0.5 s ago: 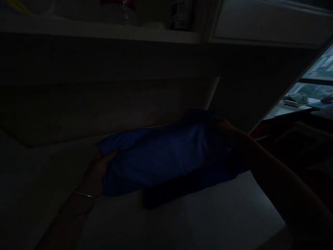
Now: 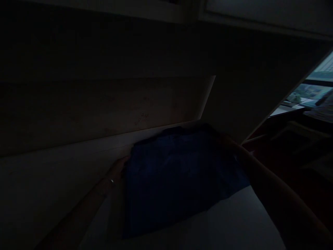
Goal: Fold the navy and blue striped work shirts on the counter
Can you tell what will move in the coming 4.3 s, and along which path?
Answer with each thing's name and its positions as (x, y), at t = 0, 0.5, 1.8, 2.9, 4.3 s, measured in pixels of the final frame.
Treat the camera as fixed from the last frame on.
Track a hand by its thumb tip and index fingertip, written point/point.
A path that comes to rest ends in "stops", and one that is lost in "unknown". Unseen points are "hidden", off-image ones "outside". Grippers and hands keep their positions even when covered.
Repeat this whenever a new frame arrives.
blue work shirt with thin stripes: (180, 177) (177, 176) (187, 169) stops
left hand: (133, 155)/(136, 160) (137, 145)/(135, 143) outside outside (42, 249)/outside
right hand: (211, 138)/(214, 138) (205, 127)/(207, 128) (155, 245)/(152, 235) (69, 248)/outside outside

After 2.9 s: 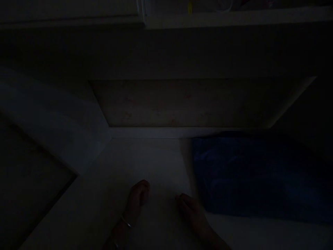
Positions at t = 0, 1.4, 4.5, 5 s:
blue work shirt with thin stripes: (255, 177) (255, 177) (242, 238) (235, 235)
left hand: (148, 185)/(147, 191) (154, 187)/(147, 196) outside (194, 193)/(188, 190)

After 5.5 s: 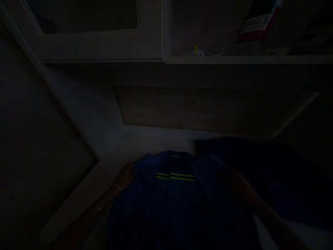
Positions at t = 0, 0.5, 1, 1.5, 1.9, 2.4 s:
blue work shirt with thin stripes: (177, 201) (143, 181) (142, 179) (141, 178) (147, 178) (152, 163)
left hand: (135, 168)/(136, 165) (112, 152)/(113, 155) (134, 150)/(129, 146) (113, 138)/(117, 134) (154, 148)/(152, 142) unknown
right hand: (220, 174)/(217, 171) (178, 154)/(180, 150) (163, 161)/(164, 157) (199, 149)/(197, 147) (178, 162)/(179, 157) (187, 173)/(186, 167)

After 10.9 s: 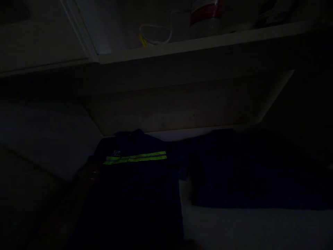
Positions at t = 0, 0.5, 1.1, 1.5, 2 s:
navy work shirt with wide stripes: (250, 172) (246, 172) (244, 172) (264, 179) (289, 232)

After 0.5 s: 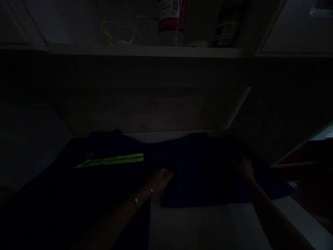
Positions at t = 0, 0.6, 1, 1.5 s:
navy work shirt with wide stripes: (202, 174) (208, 173) (219, 178) (230, 224)
left hand: (172, 174)/(169, 175) (169, 171)/(170, 169) (182, 182)/(184, 178) (204, 242)/(200, 220)

